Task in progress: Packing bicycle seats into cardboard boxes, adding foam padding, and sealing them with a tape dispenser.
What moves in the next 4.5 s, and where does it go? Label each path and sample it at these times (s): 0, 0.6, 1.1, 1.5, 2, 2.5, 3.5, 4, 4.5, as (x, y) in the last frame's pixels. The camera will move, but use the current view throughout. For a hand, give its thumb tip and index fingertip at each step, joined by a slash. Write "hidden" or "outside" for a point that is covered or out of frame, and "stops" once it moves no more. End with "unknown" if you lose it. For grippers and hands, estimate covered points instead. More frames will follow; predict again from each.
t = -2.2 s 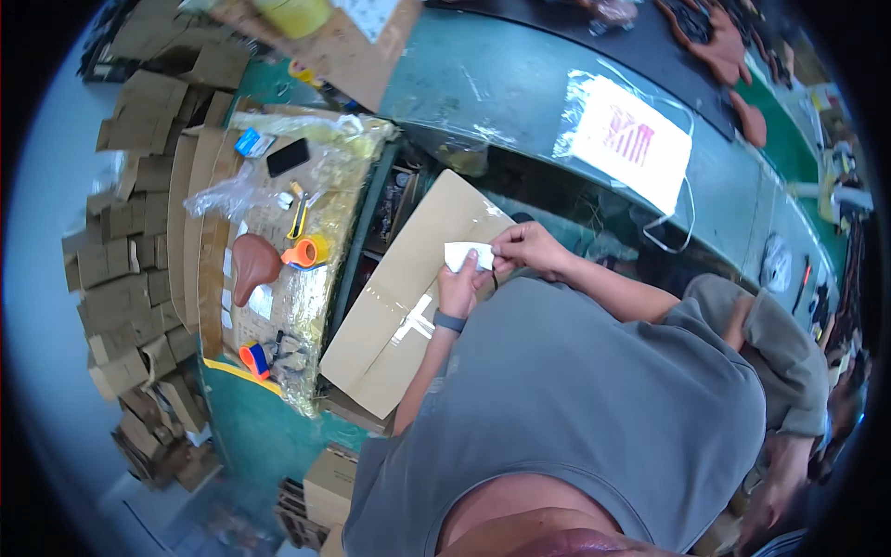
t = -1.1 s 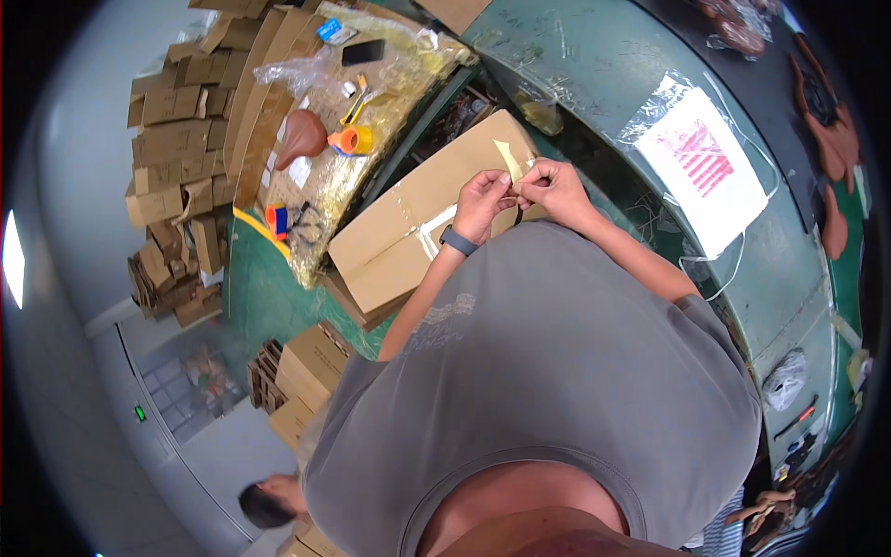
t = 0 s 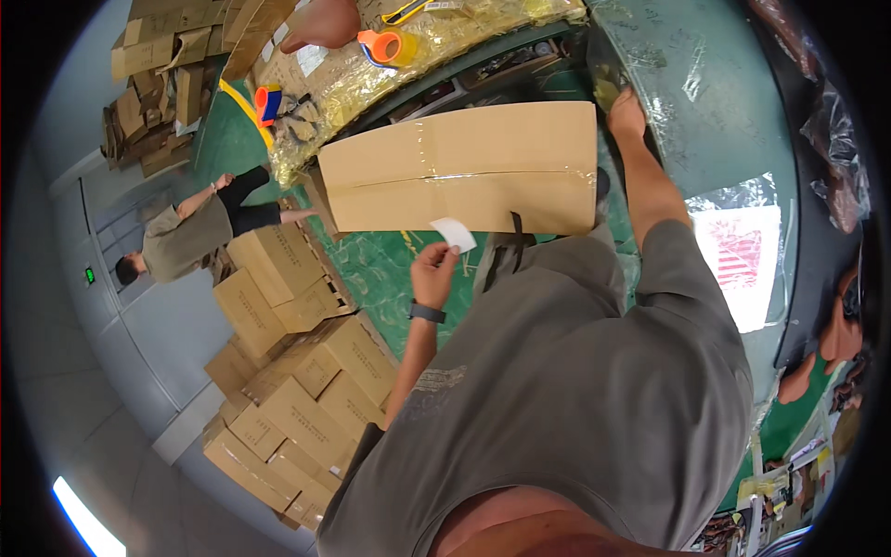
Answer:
white adhesive label: (454, 234) (552, 162) (616, 150) (580, 129) hidden hidden hidden hidden hidden
sealed long cardboard box: (457, 170) (457, 170) (476, 166) (467, 162) (464, 191) (457, 186) (345, 280) (282, 299) (269, 313)
left hand: (454, 248)/(452, 246) (535, 182)/(538, 170) (555, 200)/(567, 167) (506, 216)/(493, 184) (326, 179)/(325, 190) (312, 188)/(324, 202) (318, 340)/(331, 338) (280, 368)/(291, 365) (287, 373)/(298, 371)
right hand: (613, 100)/(631, 84) (599, 99)/(612, 91) (619, 139)/(613, 145) (587, 109)/(597, 101) (573, 119)/(569, 129) (291, 75)/(309, 70) (213, 362)/(215, 347) (217, 342)/(221, 333) (206, 337)/(210, 333)

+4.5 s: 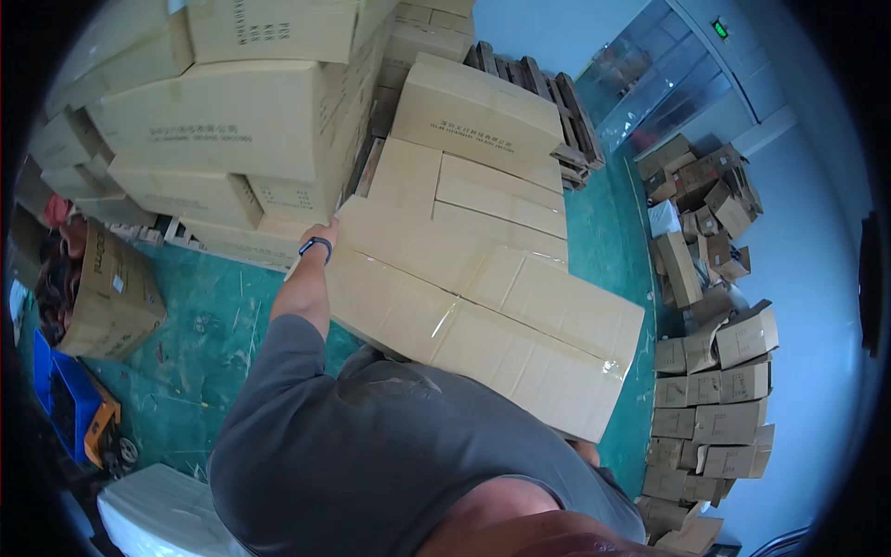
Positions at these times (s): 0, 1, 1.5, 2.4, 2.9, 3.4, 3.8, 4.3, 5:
sealed long cardboard box: (466, 309) (486, 144) (481, 142) (494, 136) (478, 181) stops
foldable long cardboard box: hidden hidden hidden (532, 493) (532, 493) (532, 493) (524, 502) (495, 490) (381, 543)
left hand: (336, 213)/(321, 228) (414, 94)/(395, 107) (415, 94)/(402, 105) (417, 90)/(398, 101) (390, 94)/(384, 94) (456, 456)/(448, 448) (442, 536)/(448, 520) (449, 531)/(445, 523) outside

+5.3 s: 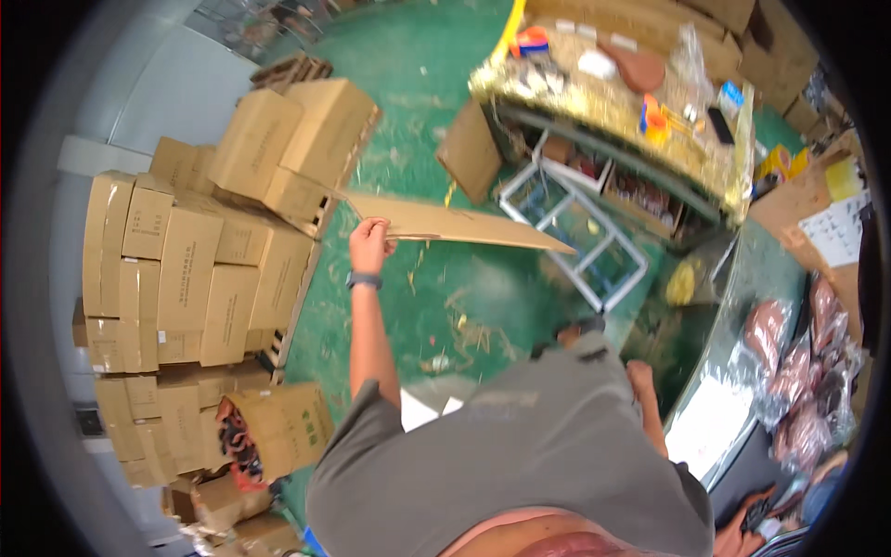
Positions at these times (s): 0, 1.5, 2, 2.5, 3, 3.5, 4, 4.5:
foldable long cardboard box: (452, 226) (576, 257) (580, 215) (589, 212) (589, 229) (579, 231) (583, 246) (589, 251)
orange and blue tape dispenser with yellow roll: (654, 121) (654, 121) (654, 121) (654, 121) (654, 121) (654, 121) (637, 125) (638, 148)
left hand: (390, 226)/(393, 221) (447, 261)/(421, 259) (412, 222)/(404, 181) (468, 259)/(480, 240) (510, 215)/(515, 187) (571, 207)/(563, 168) (577, 206)/(579, 150) (585, 205)/(586, 154)
right hand: (628, 366)/(628, 366) (627, 231)/(620, 211) (750, 202)/(759, 203) (671, 256)/(695, 225) (639, 156)/(638, 139) (644, 132)/(651, 130) (638, 112)/(644, 110) (619, 124)/(629, 131)

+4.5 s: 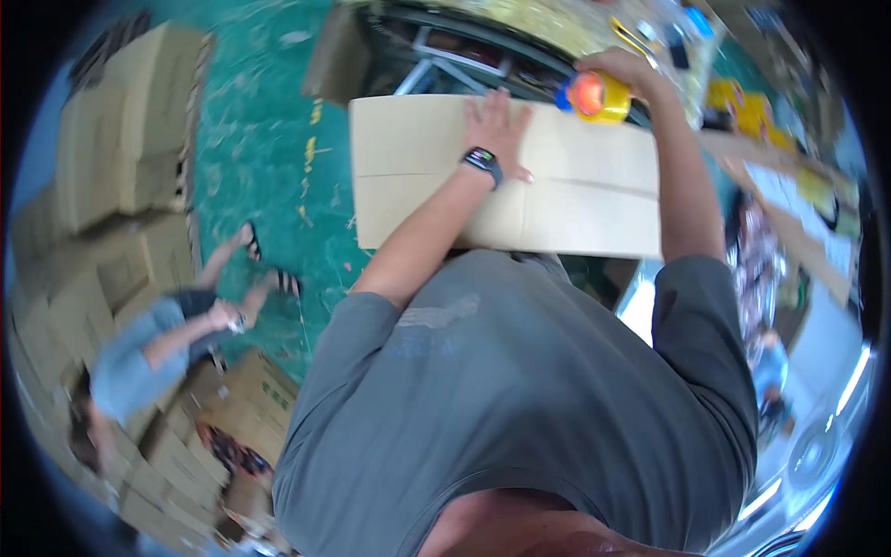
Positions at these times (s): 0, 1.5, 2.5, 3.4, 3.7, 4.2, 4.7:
foldable long cardboard box: (508, 175) (524, 199) (548, 174) (568, 179) (565, 169) (615, 222) (584, 120)
orange and blue tape dispenser with yellow roll: (593, 96) (543, 238) (660, 187) (691, 130) (702, 106) stops
left hand: (527, 176)/(526, 106) (376, 225)/(365, 193) (435, 128)/(385, 135) (568, 144)/(526, 124) (397, 149)/(343, 165) (147, 240)/(153, 199) (347, 102)/(376, 107)
right hand: (577, 70)/(585, 76) (554, 255)/(538, 233) (663, 198)/(658, 187) (691, 140)/(694, 123) (696, 149)/(701, 147) (778, 336)/(773, 299) (695, 268)/(681, 240)

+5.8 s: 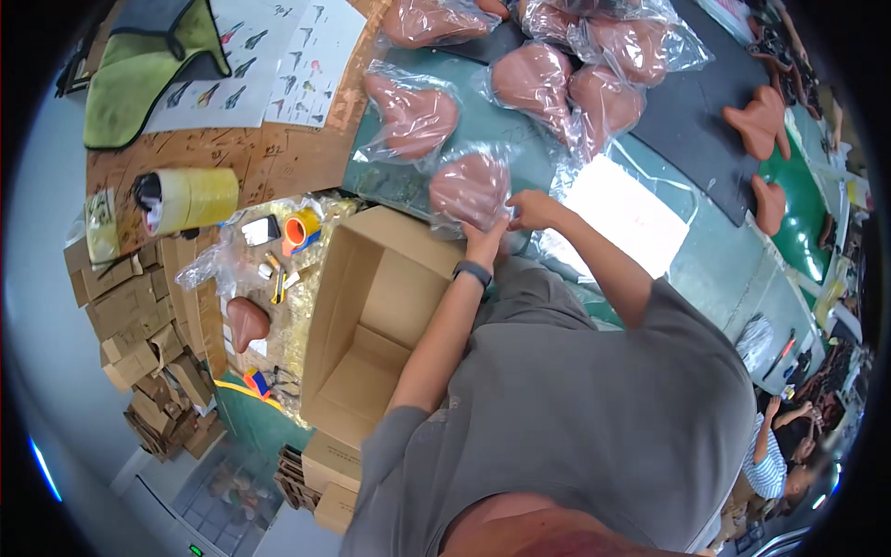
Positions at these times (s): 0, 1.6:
brown bicycle seat in plastic bag: (469, 188) (361, 363)
left hand: (499, 222)/(454, 223) (381, 372)/(369, 369)
right hand: (511, 207)/(510, 182) (367, 361)/(358, 358)

